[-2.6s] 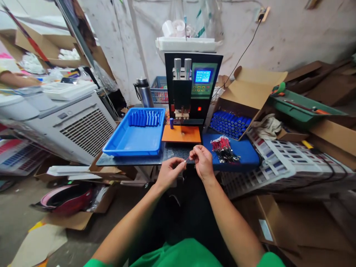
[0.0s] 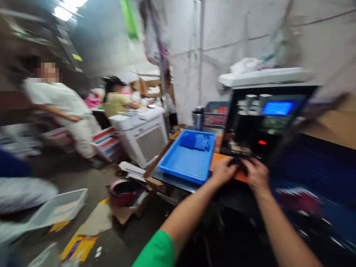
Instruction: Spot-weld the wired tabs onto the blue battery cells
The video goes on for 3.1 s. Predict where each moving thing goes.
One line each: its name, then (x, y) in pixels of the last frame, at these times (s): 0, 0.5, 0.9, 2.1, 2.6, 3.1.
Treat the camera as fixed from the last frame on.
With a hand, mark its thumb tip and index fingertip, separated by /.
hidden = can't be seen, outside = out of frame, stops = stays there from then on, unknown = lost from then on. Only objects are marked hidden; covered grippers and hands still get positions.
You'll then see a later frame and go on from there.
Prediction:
blue battery cell: (235, 161) (237, 156) (238, 156) (236, 169) (238, 156) (237, 156)

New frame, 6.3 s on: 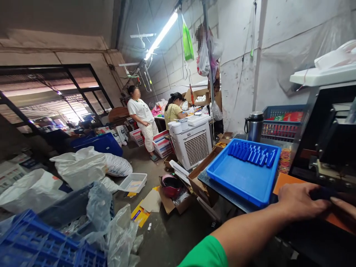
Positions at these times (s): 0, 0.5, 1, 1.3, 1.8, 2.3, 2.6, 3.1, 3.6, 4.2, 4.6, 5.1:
blue battery cell: (322, 194) (319, 195) (316, 189) (318, 178) (334, 178) (333, 181) (333, 181) (333, 181) (326, 191) (323, 197) (317, 174) (325, 175)
thin wire with metal tab: hidden hidden hidden hidden outside outside outside (338, 192) (340, 201) outside outside outside
left hand: (333, 203)/(328, 192) (330, 205)/(330, 192) (331, 199)/(326, 190) (332, 189)/(334, 182) (331, 183)/(329, 172) (322, 203)/(322, 198) (319, 195)/(318, 196) (331, 191)/(328, 195) (330, 206)/(334, 196) (319, 203)/(331, 193) (333, 182)/(329, 181) (334, 183)/(339, 179)

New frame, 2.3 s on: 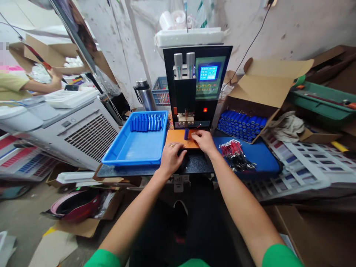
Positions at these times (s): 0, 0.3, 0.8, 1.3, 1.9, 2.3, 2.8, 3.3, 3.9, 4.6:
blue battery cell: (186, 134) (186, 134) (186, 134) (185, 142) (186, 146) (180, 133) stops
thin wire with metal tab: (196, 132) (195, 132) (188, 140) (190, 145) (194, 144) (195, 134) (194, 131) (189, 128) stops
left hand: (185, 150)/(185, 147) (183, 147)/(184, 147) (186, 141)/(186, 144) (187, 150)/(187, 143) (185, 151)/(188, 141) (186, 135)/(185, 135) (187, 135)/(188, 131) stops
right hand: (192, 134)/(192, 139) (192, 134)/(193, 139) (189, 139)/(189, 140) (190, 144)/(191, 144) (191, 143)/(193, 141) (193, 129)/(194, 134) (194, 128)/(195, 133) (189, 125)/(188, 130) stops

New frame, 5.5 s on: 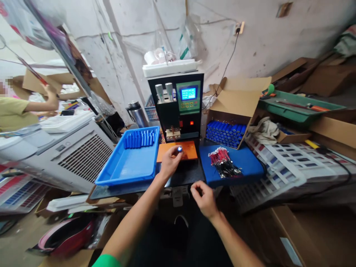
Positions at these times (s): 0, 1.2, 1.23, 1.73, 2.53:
left hand: (183, 151)/(182, 148) (230, 119)/(227, 125) (230, 119)/(227, 126) (226, 124)/(230, 121) (195, 229)/(201, 222)
right hand: (192, 187)/(191, 189) (197, 197)/(195, 198) (197, 198)/(195, 198) (196, 198)/(195, 198) (194, 205)/(192, 210)

